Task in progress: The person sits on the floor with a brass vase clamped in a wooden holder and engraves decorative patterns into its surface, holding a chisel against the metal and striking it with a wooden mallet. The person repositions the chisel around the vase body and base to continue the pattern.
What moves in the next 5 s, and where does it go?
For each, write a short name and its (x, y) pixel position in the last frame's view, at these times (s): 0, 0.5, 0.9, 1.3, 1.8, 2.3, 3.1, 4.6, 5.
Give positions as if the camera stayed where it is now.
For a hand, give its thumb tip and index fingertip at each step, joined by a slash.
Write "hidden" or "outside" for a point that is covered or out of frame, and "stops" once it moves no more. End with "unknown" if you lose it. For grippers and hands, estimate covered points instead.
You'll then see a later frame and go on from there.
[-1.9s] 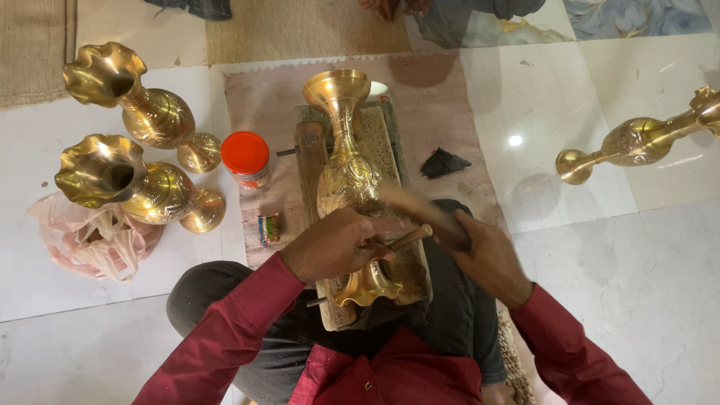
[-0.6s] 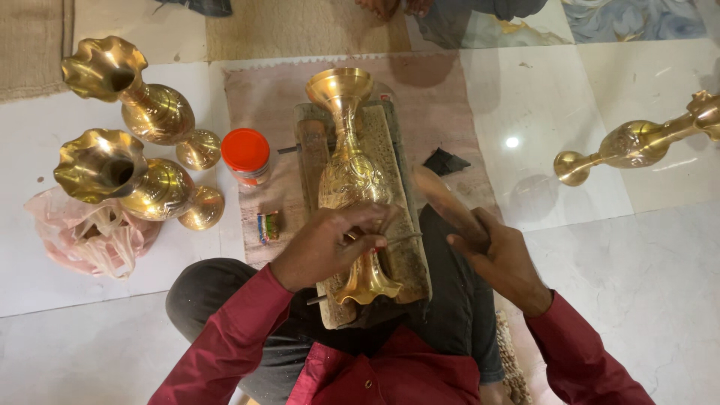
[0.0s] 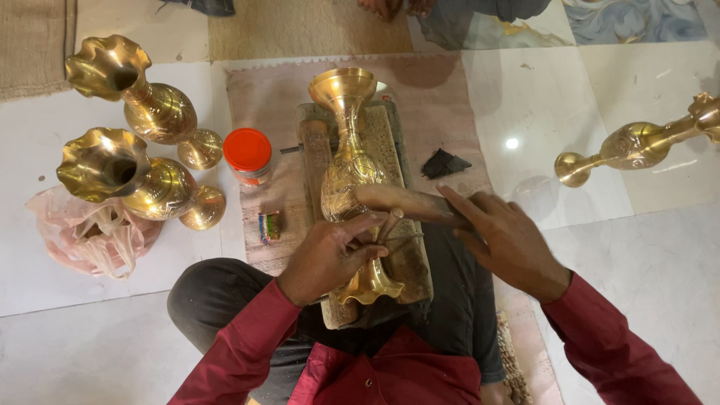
wooden mallet stick: (419, 206) (461, 179) (439, 200) (429, 212) (436, 214) (441, 211) (451, 194) (443, 195) (428, 174)
thin metal chisel: (385, 231) (382, 235) (384, 233) (379, 237) (376, 239) (382, 238) (374, 239) (362, 240) (362, 241)
left hand: (387, 256)/(388, 216) (386, 254)/(390, 215) (385, 256)/(393, 216) (385, 257)/(392, 226) (375, 258)/(394, 226) (374, 256)/(393, 223) (369, 259)/(388, 236) (358, 257)/(364, 235) (359, 256)/(365, 236)
right hand: (462, 237)/(445, 185) (464, 227)/(464, 172) (469, 231)/(462, 180) (475, 233)/(453, 192) (480, 232)/(459, 191) (481, 241)/(466, 194) (472, 232)/(469, 178) (472, 213)/(440, 177) (465, 213)/(440, 155)

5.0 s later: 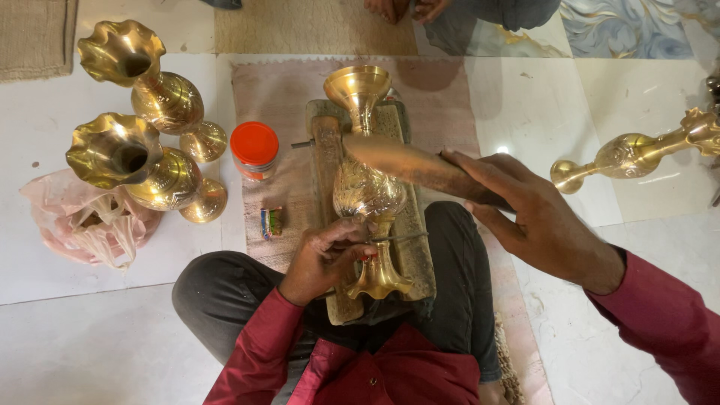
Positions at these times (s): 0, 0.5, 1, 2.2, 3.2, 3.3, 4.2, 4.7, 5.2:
wooden mallet stick: (439, 173) (436, 180) (437, 195) (445, 203) (412, 265) (410, 265) (438, 212) (456, 216) (450, 220)
thin metal chisel: (366, 239) (365, 238) (366, 242) (338, 229) (375, 311) (368, 302) (410, 247) (420, 244) (416, 242)
left hand: (362, 254)/(369, 233) (366, 253)/(369, 235) (362, 253)/(374, 232) (345, 234)/(340, 226) (363, 301)/(363, 300) (377, 300)/(361, 294) (395, 259)/(421, 240) (407, 262)/(428, 239) (404, 260)/(421, 238)
right hand: (473, 213)/(452, 154) (476, 212)/(448, 164) (487, 194)/(443, 178) (482, 230)/(471, 188) (398, 290)/(398, 273) (399, 291)/(399, 273) (440, 254)/(450, 227) (453, 247)/(462, 233) (465, 250)/(468, 233)

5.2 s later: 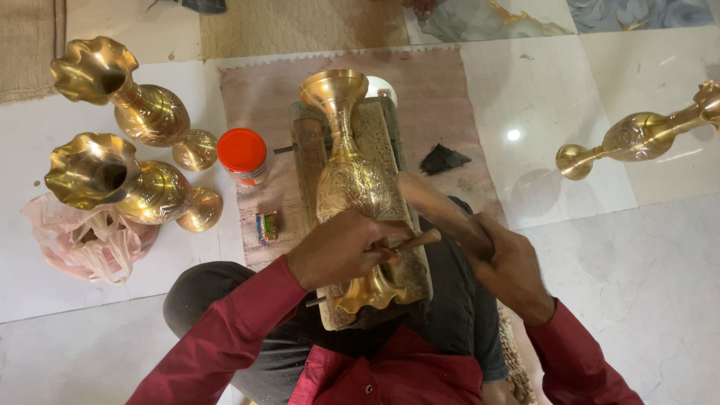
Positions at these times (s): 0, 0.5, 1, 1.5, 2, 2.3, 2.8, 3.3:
wooden mallet stick: (448, 216) (412, 211) (448, 161) (465, 155) (465, 163) (438, 203) (451, 203) (431, 195)
thin metal chisel: (409, 243) (386, 232) (385, 235) (386, 236) (386, 240) (385, 241) (382, 244) (369, 229)
left hand: (398, 262)/(414, 239) (386, 256)/(387, 218) (387, 256)/(393, 216) (386, 256)/(395, 217) (383, 256)/(396, 217) (379, 261)/(394, 219) (377, 259)/(396, 224) (373, 244)/(378, 208)
right hand: (464, 246)/(467, 229) (452, 230)/(446, 207) (436, 206)/(437, 196) (444, 206)/(448, 194) (450, 207)/(453, 196) (459, 222)/(452, 189) (463, 227)/(455, 198) (446, 230)/(457, 211)

